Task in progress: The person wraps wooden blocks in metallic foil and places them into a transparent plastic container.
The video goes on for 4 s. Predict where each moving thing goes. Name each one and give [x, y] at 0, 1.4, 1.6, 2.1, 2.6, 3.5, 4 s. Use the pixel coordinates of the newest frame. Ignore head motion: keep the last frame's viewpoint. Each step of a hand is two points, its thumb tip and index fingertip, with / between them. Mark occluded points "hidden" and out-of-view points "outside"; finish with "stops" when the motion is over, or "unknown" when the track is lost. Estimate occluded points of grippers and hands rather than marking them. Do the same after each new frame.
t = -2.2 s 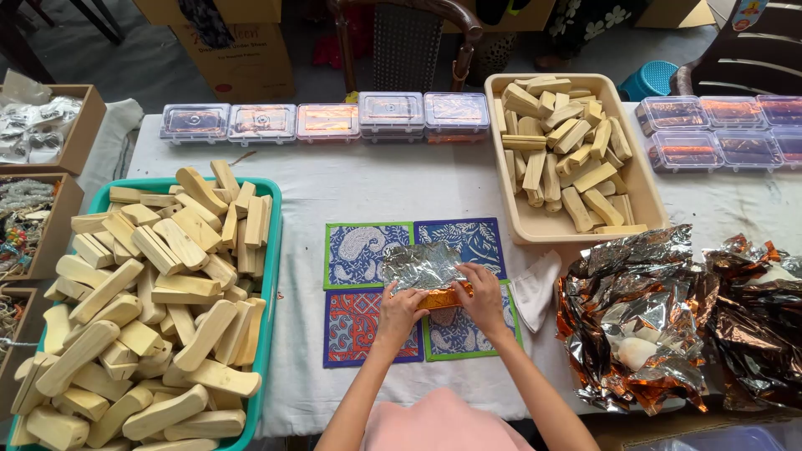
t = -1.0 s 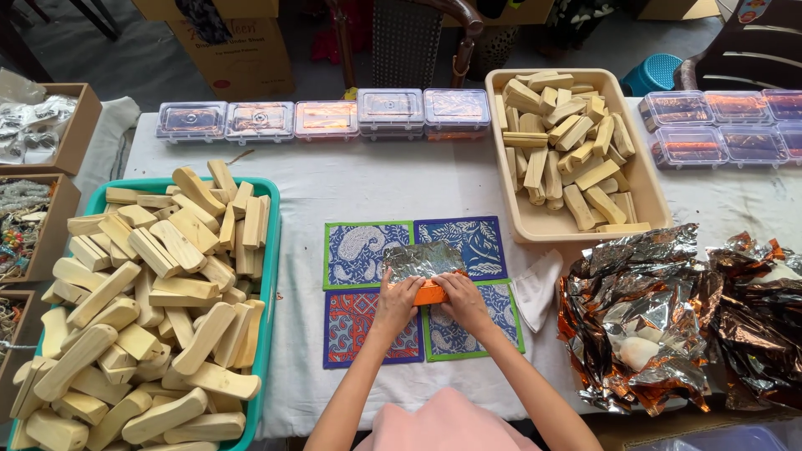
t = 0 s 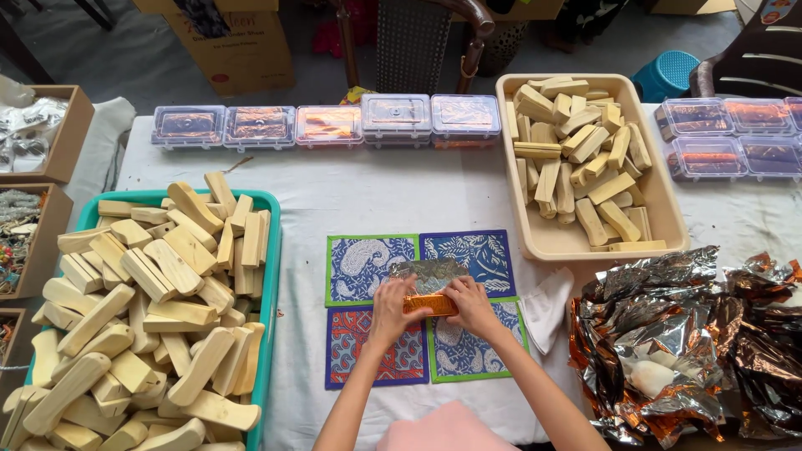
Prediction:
copper foil-wrapped bundle: [430, 298] [434, 303] [443, 301] [441, 306] stops
left hand: [431, 314]/[415, 275] [435, 302]/[435, 280] [435, 298]/[438, 280] [428, 294]/[437, 293] [420, 321]/[433, 303] stops
right hand: [451, 322]/[444, 293] [446, 325]/[449, 271] [453, 309]/[455, 261] [462, 306]/[453, 296] [465, 316]/[457, 302] [477, 293]/[481, 282] [472, 326]/[478, 315]

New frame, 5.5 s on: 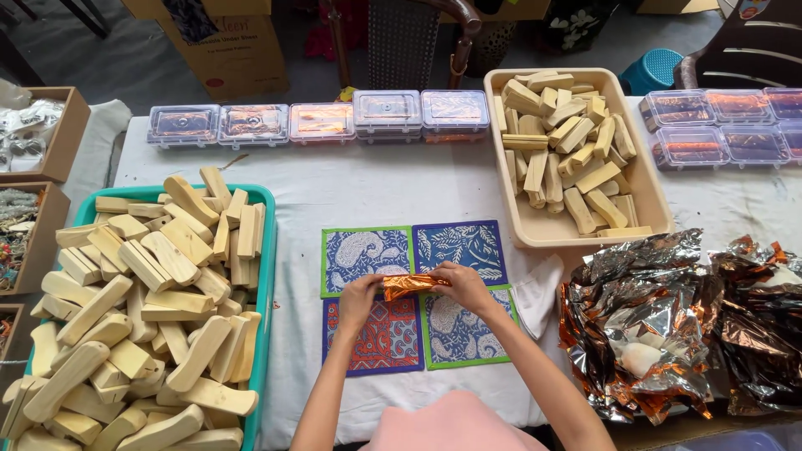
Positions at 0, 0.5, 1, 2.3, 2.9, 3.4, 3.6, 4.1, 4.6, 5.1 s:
copper foil-wrapped bundle: [407, 286] [423, 283] [441, 285] [333, 234] stops
white wiping cloth: [538, 293] [538, 293] [538, 293] [538, 293] [538, 293] [538, 293] [538, 293] [533, 286] [435, 315] [433, 302]
left hand: [378, 282]/[382, 275] [416, 295]/[416, 274] [423, 299]/[421, 279] [320, 238]/[315, 238] [311, 239]/[308, 241] [398, 313]/[392, 298] [423, 328]/[418, 310] [422, 329]/[419, 313] [415, 325]/[400, 309] [420, 323]/[415, 308]
right hand: [431, 289]/[430, 274] [431, 290]/[430, 274] [462, 270]/[474, 245] [453, 295]/[464, 277] [453, 296]/[463, 278] [456, 294]/[465, 276] [489, 288]/[489, 271] [516, 310]/[536, 300] [451, 318]/[452, 300] [453, 328]/[447, 311]

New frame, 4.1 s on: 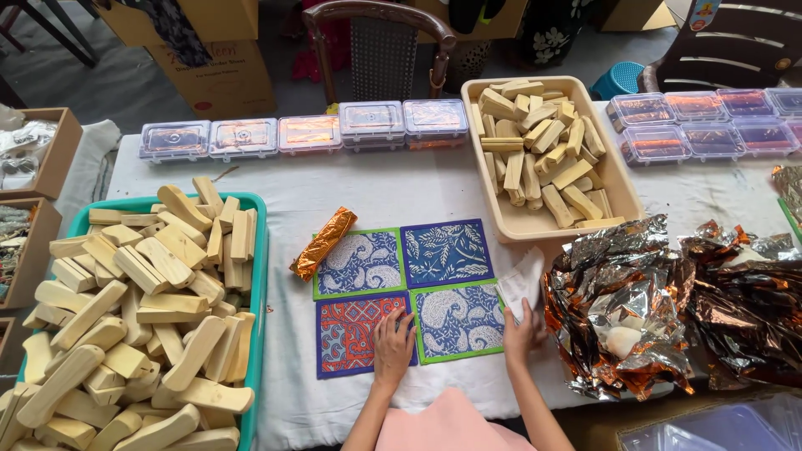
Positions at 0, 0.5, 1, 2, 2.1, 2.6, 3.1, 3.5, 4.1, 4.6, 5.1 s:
white wiping cloth: [521, 284] [427, 315] [425, 302] [405, 298] [406, 300] [408, 298] [406, 300] [407, 298] [407, 299] [402, 302] [347, 301]
pale rounded wooden block: [556, 205] [556, 205] [556, 205] [556, 205] [556, 205] [556, 205] [556, 205] [543, 211] [546, 202] [459, 236] [413, 310]
pale rounded wooden block: [583, 203] [583, 203] [583, 203] [583, 203] [583, 203] [583, 203] [574, 197] [558, 201] [560, 188] [471, 215] [417, 286]
left hand: [414, 329]/[411, 313] [408, 326]/[392, 311] [412, 322]/[406, 309] [406, 294]/[398, 290] [407, 298]/[398, 291] [407, 297]/[398, 295] [401, 297]/[394, 299] [402, 296]/[396, 298] [403, 296]/[396, 299] [396, 298]/[390, 300] [352, 306]/[344, 301]
right hand: [505, 308]/[524, 298] [441, 315]/[442, 299] [445, 327]/[438, 310] [474, 268]/[469, 262] [488, 267]/[486, 259] [587, 204]/[587, 199] [557, 218]/[587, 190] [550, 225]/[567, 195] [550, 220]/[564, 188] [475, 251]/[476, 225] [420, 322]/[426, 267]

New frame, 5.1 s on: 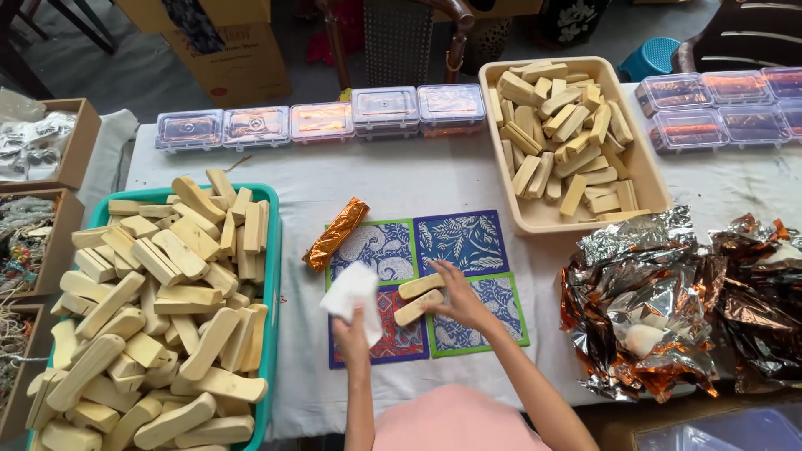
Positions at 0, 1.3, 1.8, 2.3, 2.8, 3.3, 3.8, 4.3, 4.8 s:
white wiping cloth: [352, 298] [416, 319] [420, 317] [455, 286] [449, 275] [427, 299] [443, 299] [457, 286] [434, 303]
pale rounded wooden block: [419, 308] [407, 310] [409, 308] [435, 289] [448, 300] [430, 278] [427, 296] [456, 310] [418, 291]
pale rounded wooden block: [421, 286] [405, 289] stops
left hand: [357, 303]/[349, 297] [390, 322]/[383, 306] [398, 320]/[386, 299] [431, 314]/[417, 293] [447, 328]/[441, 308] [429, 313]/[403, 284] [408, 282]/[417, 275] [462, 330]/[429, 287] [431, 311]/[394, 274]
right hand: [427, 320]/[433, 264] [412, 326]/[413, 300] [413, 320]/[406, 298] [472, 279]/[454, 274] [464, 269]/[449, 265] [433, 288]/[424, 279] [443, 289]/[439, 287] [465, 279]/[452, 274] [439, 293]/[430, 290]

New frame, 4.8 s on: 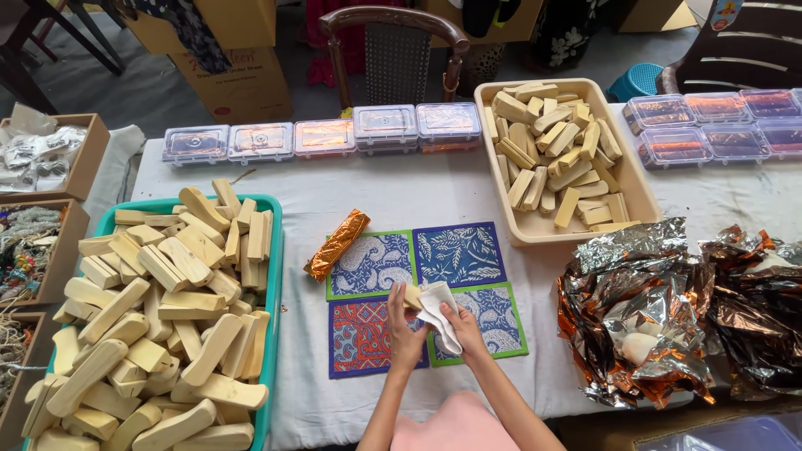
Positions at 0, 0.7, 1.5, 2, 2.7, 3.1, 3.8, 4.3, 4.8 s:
white wiping cloth: [439, 313] [466, 280] [440, 309] [473, 285] [436, 302] [456, 295] [441, 299] [456, 296] [459, 279]
pale rounded wooden block: [424, 301] [460, 313] [425, 297] [466, 309] [435, 283] [437, 300] [436, 305] [435, 308] [459, 305]
left hand: [437, 321]/[400, 283] [461, 329]/[447, 309] [416, 297]/[402, 276] [457, 328]/[456, 315] [434, 320]/[405, 287] [428, 300]/[423, 282] [451, 334]/[416, 289] [431, 314]/[418, 295] [464, 332]/[449, 308]
right hand: [444, 303]/[435, 300] [477, 277]/[460, 274] [447, 300]/[436, 302] [485, 284]/[470, 282] [444, 301]/[435, 295] [460, 294]/[451, 294] [450, 298]/[444, 292] [462, 296]/[455, 298] [472, 287]/[464, 286]

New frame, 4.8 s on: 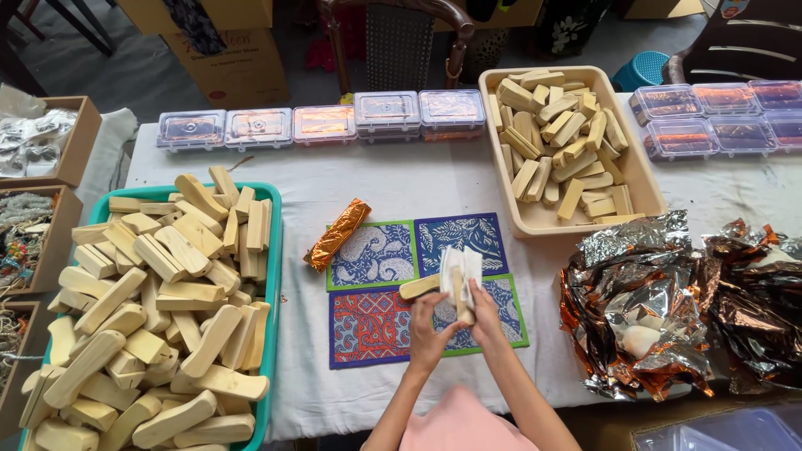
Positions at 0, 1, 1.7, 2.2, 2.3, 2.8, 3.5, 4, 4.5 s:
white wiping cloth: [461, 272] [466, 271] [432, 285] [452, 284] [452, 282] [452, 276] [453, 280] [464, 276] [467, 276]
pale rounded wooden block: [461, 298] [449, 303] [427, 276] [435, 285] [435, 287] [457, 297] [436, 277] stops
pale rounded wooden block: [421, 287] [421, 287] [421, 287] [421, 287] [421, 287] [421, 287] [423, 286] [395, 273] [470, 309]
left hand: [466, 325]/[452, 301] [438, 308]/[430, 301] [434, 310]/[402, 285] [421, 290]/[406, 266] [416, 287]/[403, 265] [455, 317]/[437, 287] [415, 309]/[415, 288] [391, 293]/[380, 282] [466, 329]/[454, 299]
right hand: [474, 280]/[465, 279] [479, 280]/[470, 275] [445, 294]/[436, 290] [471, 281]/[456, 284] [466, 281]/[456, 281] [472, 281]/[460, 277] [462, 288]/[455, 284] [490, 282]/[472, 274] [475, 274]/[487, 256]

